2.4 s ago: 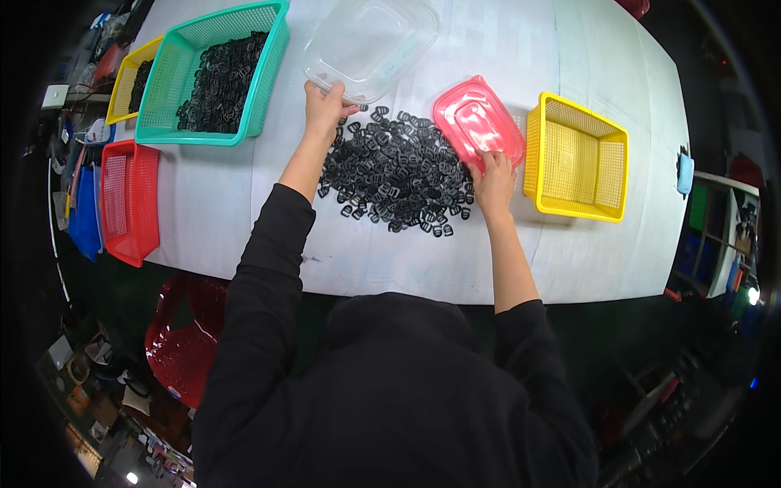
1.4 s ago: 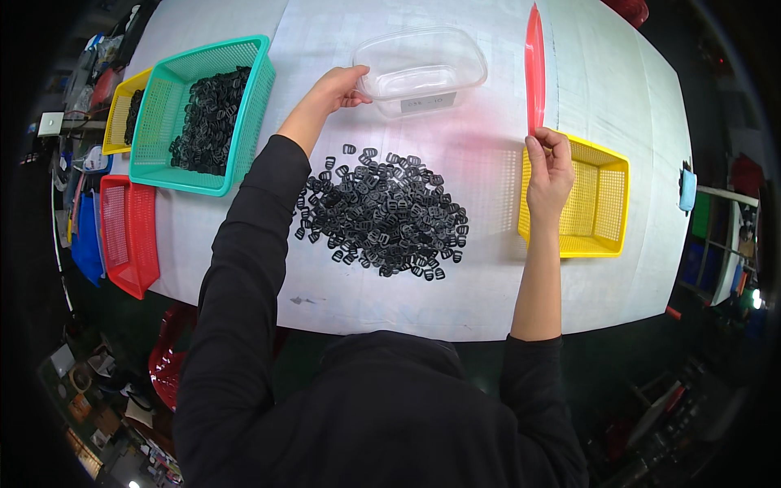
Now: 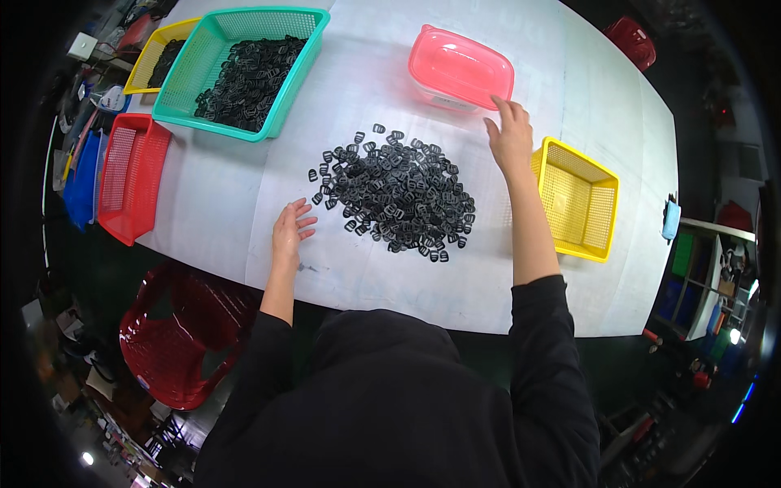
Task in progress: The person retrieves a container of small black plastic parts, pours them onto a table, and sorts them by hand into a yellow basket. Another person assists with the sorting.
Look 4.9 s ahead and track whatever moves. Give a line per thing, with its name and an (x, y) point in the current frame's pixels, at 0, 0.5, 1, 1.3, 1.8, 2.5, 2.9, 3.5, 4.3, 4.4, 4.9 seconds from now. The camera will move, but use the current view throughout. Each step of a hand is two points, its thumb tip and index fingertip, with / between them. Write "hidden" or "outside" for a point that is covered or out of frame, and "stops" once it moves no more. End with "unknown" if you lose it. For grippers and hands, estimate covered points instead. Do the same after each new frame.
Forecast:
left hand: (291, 202)/(304, 199) (304, 325)/(313, 324) (324, 376)/(330, 381) (383, 375)/(390, 348) (401, 264)/(416, 254) (418, 247)/(433, 232) (418, 240)/(422, 231) (437, 245)/(438, 236) (432, 253)/(438, 253) (440, 259)/(445, 259) (432, 266)/(433, 259)
right hand: (491, 122)/(499, 100) (505, 270)/(514, 269) (466, 383)/(474, 391) (459, 381)/(445, 360) (433, 235)/(426, 222) (460, 246)/(463, 228) (449, 249)/(454, 238) (471, 267)/(473, 266) (461, 274)/(463, 268) (459, 270)/(459, 266) (460, 257)/(462, 248)

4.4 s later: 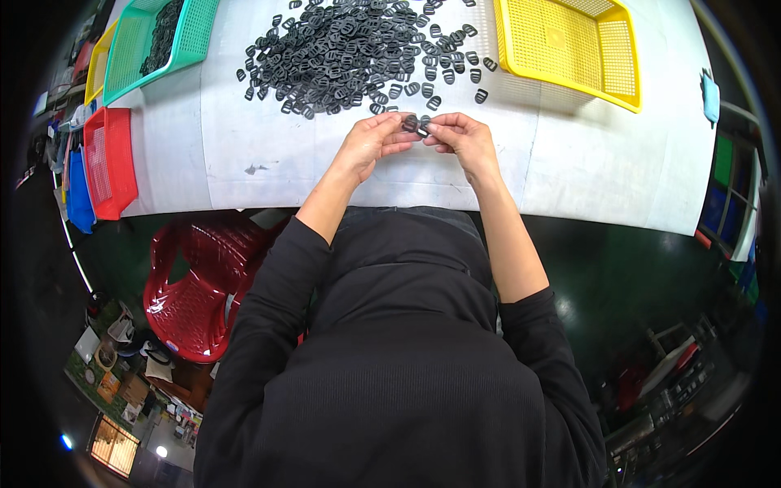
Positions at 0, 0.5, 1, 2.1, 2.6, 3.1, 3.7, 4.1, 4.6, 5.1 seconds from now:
stack of black plastic buckles: (410, 123) (398, 128) (395, 126) (437, 139) (447, 135) (447, 135) (442, 148) (446, 140) stops
left hand: (399, 116)/(410, 117) (396, 130)/(400, 123) (394, 129)/(398, 121) (428, 140)/(433, 134) (443, 140)/(437, 133) (445, 139)/(444, 130) (440, 149)/(430, 132) (440, 144)/(440, 138) stops
right hand: (432, 126)/(433, 123) (434, 114)/(434, 102) (440, 116)/(441, 116) (475, 137)/(471, 140) (457, 142)/(458, 144) (457, 138)/(453, 132) (451, 160)/(443, 142) (452, 152)/(452, 138) (457, 153)/(456, 137) (478, 102)/(478, 88)

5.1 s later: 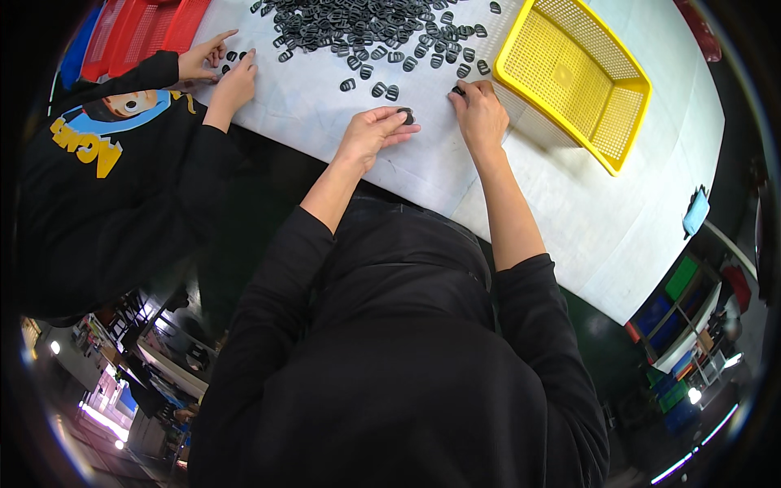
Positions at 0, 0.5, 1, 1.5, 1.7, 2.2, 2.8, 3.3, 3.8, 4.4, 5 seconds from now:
stack of black plastic buckles: (405, 116) (409, 110) (378, 114) (376, 115) (389, 111) (361, 118) (372, 111) (381, 110) (398, 106) (547, 79) (565, 73)
left hand: (403, 114)/(407, 115) (405, 110)/(407, 109) (375, 114)/(378, 111) (369, 113)/(374, 112) (378, 109)/(382, 108) (357, 117)/(361, 115) (364, 113)/(369, 108) (374, 118)/(374, 107) (387, 112)/(390, 102) (410, 108)/(412, 102) (421, 97)/(424, 89)
right hand: (456, 97)/(462, 84) (431, 113)/(426, 115) (404, 114)/(405, 111) (399, 105)/(404, 103) (394, 110)/(398, 114) (383, 96)/(394, 88) (376, 108)/(377, 101) (382, 119)/(381, 103) (400, 114)/(400, 97) (526, 72)/(534, 58) (483, 80)/(485, 75)

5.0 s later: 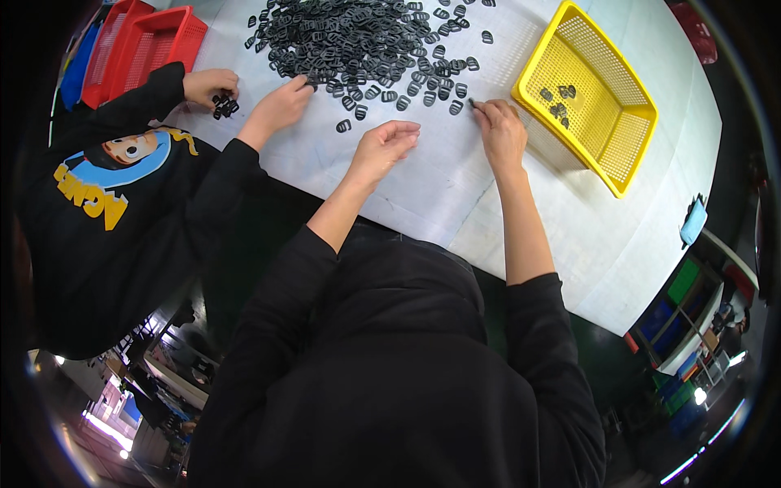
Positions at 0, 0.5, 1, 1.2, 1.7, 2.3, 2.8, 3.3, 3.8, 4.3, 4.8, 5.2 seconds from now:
stack of black plastic buckles: hidden (429, 131) (429, 122) (419, 124) (410, 124) (406, 122) (414, 123) (396, 127) (421, 121) (562, 77) hidden hidden
left hand: (415, 137)/(418, 127) (424, 132)/(429, 123) (419, 126)/(422, 120) (418, 126)/(419, 119) (407, 123)/(411, 118) (403, 123)/(409, 114) (406, 119)/(413, 112) (387, 118)/(401, 115) (416, 114)/(425, 108) (575, 82)/(571, 80) (432, 76)/(434, 72) (385, 107)/(392, 102)
right hand: (476, 114)/(479, 109) (458, 109)/(463, 102) (447, 125)/(442, 127) (434, 130)/(430, 132) (462, 97)/(468, 100) (440, 101)/(452, 106) (418, 125)/(424, 129) (430, 105)/(435, 102) (437, 127)/(445, 125) (477, 157)/(475, 155) (437, 96)/(445, 88) (427, 99)/(434, 99)

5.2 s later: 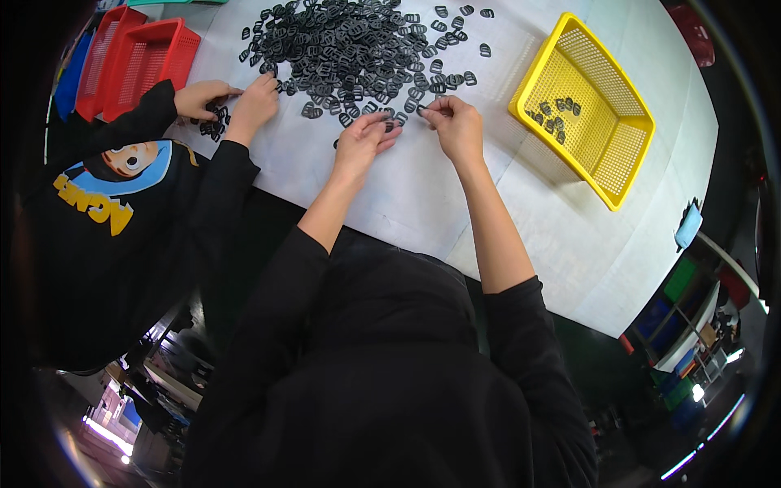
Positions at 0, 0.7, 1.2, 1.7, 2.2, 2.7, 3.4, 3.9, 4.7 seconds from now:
stack of black plastic buckles: (389, 124) (397, 124) (411, 121) (411, 125) (394, 121) (386, 127) (385, 123) (386, 124) (573, 111)
left hand: (383, 122)/(389, 116) (397, 126)/(403, 118) (398, 118)/(410, 115) (406, 126)/(412, 120) (391, 124)/(398, 116) (384, 130)/(388, 121) (385, 125)/(386, 116) (380, 125)/(382, 117) (555, 83)/(550, 75)
right hand: (424, 113)/(431, 113) (436, 106)/(440, 103) (427, 112)/(427, 117) (420, 119)/(423, 121) (421, 117)/(424, 119) (412, 112)/(423, 114) (405, 122)/(410, 122) (396, 125)/(399, 122) (574, 110)/(588, 106)

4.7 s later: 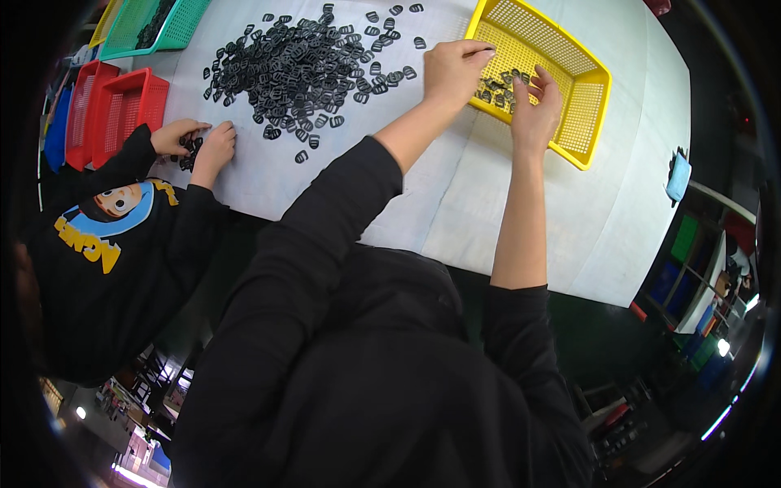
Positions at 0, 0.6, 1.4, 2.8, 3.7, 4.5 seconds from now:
stack of black plastic buckles: hidden (339, 129) (376, 135) (345, 131) (354, 132) (462, 79)
left hand: (488, 55)/(483, 49) (335, 126)/(341, 122) (370, 137)/(377, 131) (344, 134)/(348, 129) (346, 135)/(352, 128) (449, 69)/(455, 69)
right hand: (515, 77)/(530, 70) (412, 86)/(416, 76) (382, 132)/(381, 130) (365, 85)/(378, 81) (357, 109)/(366, 102) (469, 83)/(471, 84)

